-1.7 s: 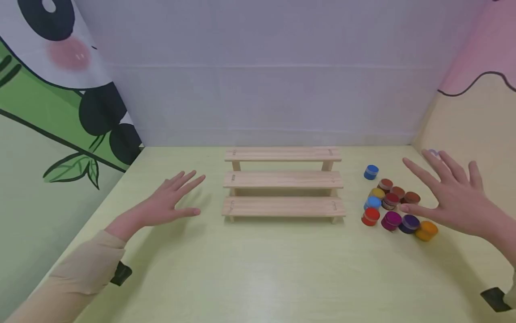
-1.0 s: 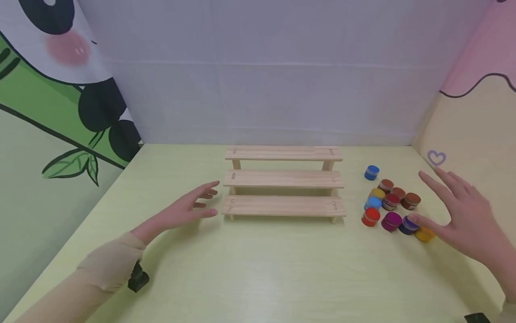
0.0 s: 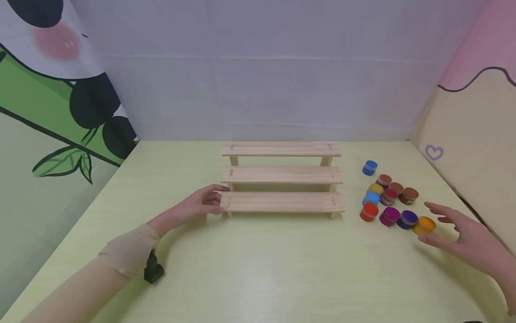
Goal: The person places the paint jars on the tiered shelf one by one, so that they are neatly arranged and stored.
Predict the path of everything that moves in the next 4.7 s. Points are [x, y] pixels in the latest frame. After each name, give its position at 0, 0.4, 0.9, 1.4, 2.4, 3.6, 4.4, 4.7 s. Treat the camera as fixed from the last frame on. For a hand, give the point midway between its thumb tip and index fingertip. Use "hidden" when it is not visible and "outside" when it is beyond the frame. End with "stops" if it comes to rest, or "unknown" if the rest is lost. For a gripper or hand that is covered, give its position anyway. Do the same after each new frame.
orange-yellow paint jar: [424, 226] [424, 226] [425, 225] [426, 226] [439, 193] [332, 147] [302, 134] [295, 126]
right hand: [412, 219] [412, 221] [412, 222] [414, 223] [426, 191] [324, 148] [294, 133] [287, 124]

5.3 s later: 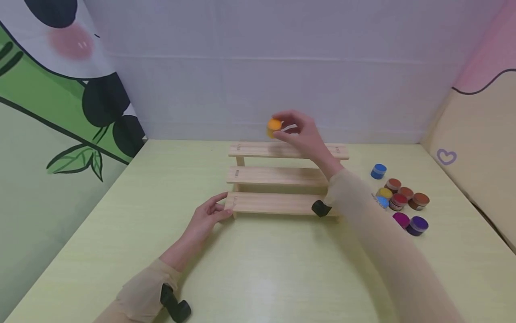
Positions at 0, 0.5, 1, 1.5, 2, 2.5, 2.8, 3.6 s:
orange-yellow paint jar: [274, 128] [256, 129] [252, 139] [250, 143] stops
right hand: [266, 126] [247, 126] [243, 136] [241, 141] [241, 141] [241, 141] [241, 141] [249, 126]

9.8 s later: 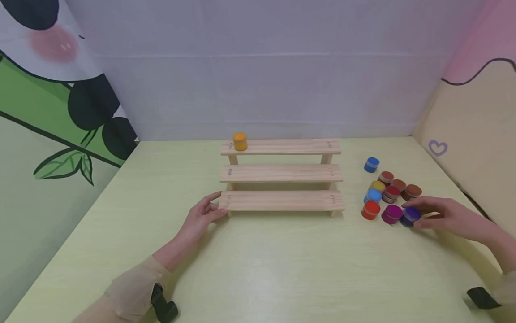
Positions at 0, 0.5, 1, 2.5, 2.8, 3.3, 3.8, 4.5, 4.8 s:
dark violet paint jar: [410, 216] [408, 197] [387, 183] [305, 146] [292, 141] [272, 132] [267, 135] [267, 140] [268, 140]
right hand: [400, 213] [399, 196] [376, 183] [295, 145] [281, 139] [262, 131] [258, 133] [258, 138] [258, 138]

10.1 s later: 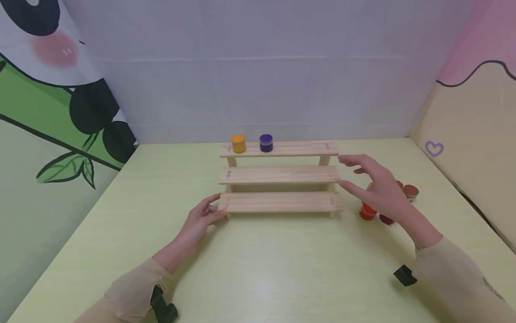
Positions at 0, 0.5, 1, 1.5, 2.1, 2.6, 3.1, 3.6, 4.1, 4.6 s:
magenta paint jar: [387, 220] [387, 220] [387, 220] [387, 220] [388, 213] [390, 210] [390, 202] [380, 192] [361, 182] [336, 170]
right hand: [333, 172] [353, 186] [367, 200] [378, 211] [378, 215] [380, 209] [382, 201] [372, 191] [352, 185] [329, 173]

